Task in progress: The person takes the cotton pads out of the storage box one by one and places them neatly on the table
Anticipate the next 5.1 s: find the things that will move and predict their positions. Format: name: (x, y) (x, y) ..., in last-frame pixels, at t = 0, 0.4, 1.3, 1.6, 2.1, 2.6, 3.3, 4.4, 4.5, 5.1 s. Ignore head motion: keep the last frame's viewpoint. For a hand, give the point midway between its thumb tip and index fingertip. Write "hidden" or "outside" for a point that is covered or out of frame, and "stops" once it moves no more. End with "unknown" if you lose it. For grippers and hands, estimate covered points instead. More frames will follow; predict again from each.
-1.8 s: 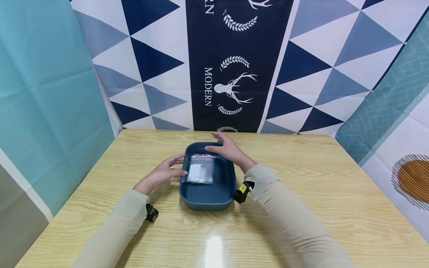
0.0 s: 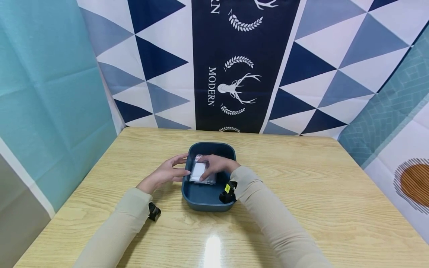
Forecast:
cotton pad in clear zip bag: (202, 170) (202, 170) (205, 162) (212, 158) (227, 156) (237, 155) (252, 159) (255, 171) stops
right hand: (205, 170) (205, 170) (209, 161) (214, 158) (229, 155) (239, 153) (254, 157) (258, 170) stops

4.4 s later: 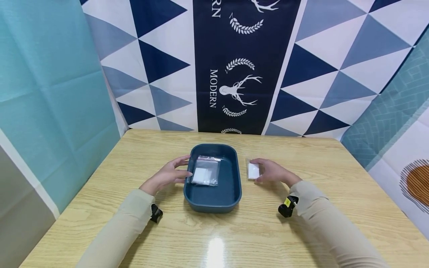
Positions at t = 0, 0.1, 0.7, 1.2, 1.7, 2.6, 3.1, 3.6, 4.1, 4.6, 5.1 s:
right hand: (260, 171) (260, 173) (259, 174) (260, 166) (257, 159) (246, 147) (235, 144) (223, 143) (216, 142) (211, 145) (207, 154)

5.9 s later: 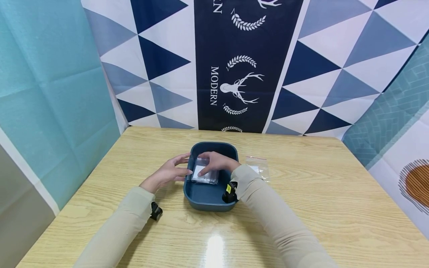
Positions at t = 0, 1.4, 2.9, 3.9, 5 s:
cotton pad in clear zip bag: (204, 170) (202, 166) (210, 153) (236, 151) (270, 157)
right hand: (205, 165) (206, 167) (214, 154) (240, 151) (274, 157)

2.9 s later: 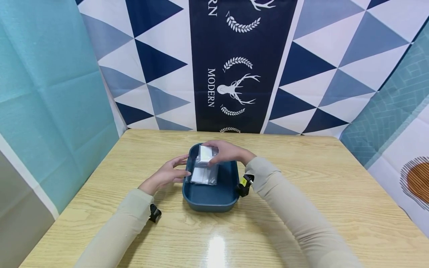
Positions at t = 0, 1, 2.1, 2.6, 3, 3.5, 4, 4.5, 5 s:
cotton pad in clear zip bag: (208, 154) (234, 151) (266, 156) (276, 162) (279, 165) (278, 169) stops
right hand: (212, 155) (237, 151) (272, 157) (282, 163) (284, 165) (283, 172) (283, 173) (282, 170) (279, 163)

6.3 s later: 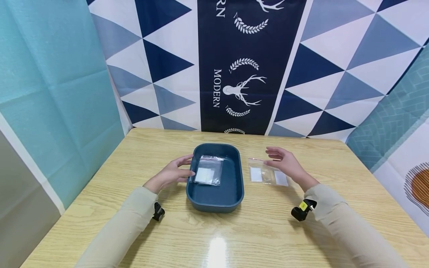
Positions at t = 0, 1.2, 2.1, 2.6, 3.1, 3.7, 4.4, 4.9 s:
right hand: (272, 155) (250, 142) (228, 139) (216, 140) (212, 144) (211, 157) (211, 173) (213, 174)

